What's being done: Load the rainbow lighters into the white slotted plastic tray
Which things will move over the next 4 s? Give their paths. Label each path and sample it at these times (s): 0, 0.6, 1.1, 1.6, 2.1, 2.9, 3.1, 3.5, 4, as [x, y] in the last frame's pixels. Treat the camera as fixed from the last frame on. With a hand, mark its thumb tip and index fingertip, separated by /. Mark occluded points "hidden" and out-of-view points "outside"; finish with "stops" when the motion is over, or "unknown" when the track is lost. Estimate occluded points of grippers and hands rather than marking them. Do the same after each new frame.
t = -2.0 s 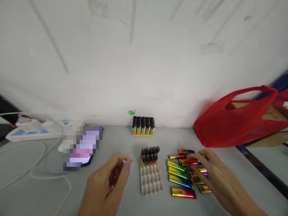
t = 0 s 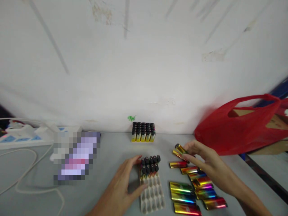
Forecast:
white slotted plastic tray: [152, 193] [142, 190] [141, 192] [141, 191] [142, 193] stops
green-gold rainbow lighter: [181, 152] [174, 146] [169, 161] [168, 161] [161, 166] [154, 170] stops
green-gold rainbow lighter: [181, 188] [181, 188] [181, 188] [181, 188] [181, 188] [181, 188] [181, 188] [174, 181] [165, 156]
left hand: [142, 183]/[141, 158] [137, 175]/[140, 155] stops
right hand: [184, 154]/[184, 154] [175, 140]/[174, 152] [166, 150]/[171, 172] [167, 148]/[163, 168] [158, 163]/[153, 161] [158, 170]/[157, 165] [171, 179]/[172, 175] [175, 184]/[175, 181] [166, 157]/[166, 160]

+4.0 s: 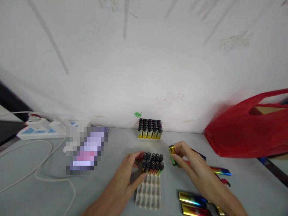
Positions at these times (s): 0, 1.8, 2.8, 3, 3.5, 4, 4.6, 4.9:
green-gold rainbow lighter: [173, 155] hidden [174, 163] [170, 175] [160, 179] stops

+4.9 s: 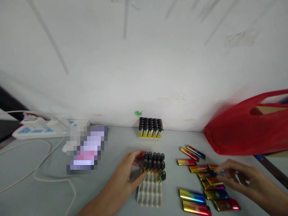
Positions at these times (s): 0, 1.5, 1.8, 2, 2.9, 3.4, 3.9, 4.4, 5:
white slotted plastic tray: [150, 188] [150, 188] [149, 190] [149, 190] [149, 190] [159, 183] [157, 185] stops
blue-gold rainbow lighter: [216, 194] [204, 172] [185, 143] [192, 138] [221, 140] [187, 153] [184, 154] [179, 155] [178, 156]
right hand: [217, 176]/[216, 174] [202, 175]/[203, 169] [185, 145]/[182, 141] [194, 140]/[190, 140] [221, 132]/[218, 137] [187, 141]/[189, 165] [180, 145]/[184, 164] [178, 143]/[179, 165] [176, 144]/[176, 166]

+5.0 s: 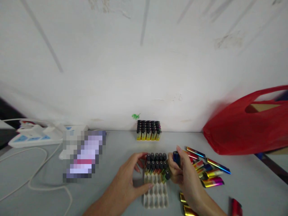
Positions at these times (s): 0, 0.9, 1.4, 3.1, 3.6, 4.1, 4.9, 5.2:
blue-gold rainbow lighter: [176, 158] [177, 158] [178, 169] [146, 175] stops
blue-gold rainbow lighter: [183, 198] [183, 198] [183, 198] [183, 198] hidden hidden [178, 155] [183, 160]
right hand: [174, 146]/[175, 169] [173, 149]/[176, 169] [180, 173]/[169, 164] [180, 174]/[176, 173] unknown

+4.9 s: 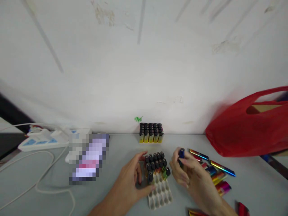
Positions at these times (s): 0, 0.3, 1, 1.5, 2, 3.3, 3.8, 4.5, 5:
blue-gold rainbow lighter: [181, 157] [185, 163] [185, 161] [183, 159] [187, 162] [158, 182] [156, 175] stops
right hand: [179, 154]/[178, 163] [184, 150]/[187, 175] [183, 150]/[185, 173] [184, 149]/[180, 167] [183, 152]/[189, 174] [162, 191]/[158, 180] [161, 183]/[157, 173] [160, 181]/[154, 174] [173, 171]/[165, 166]

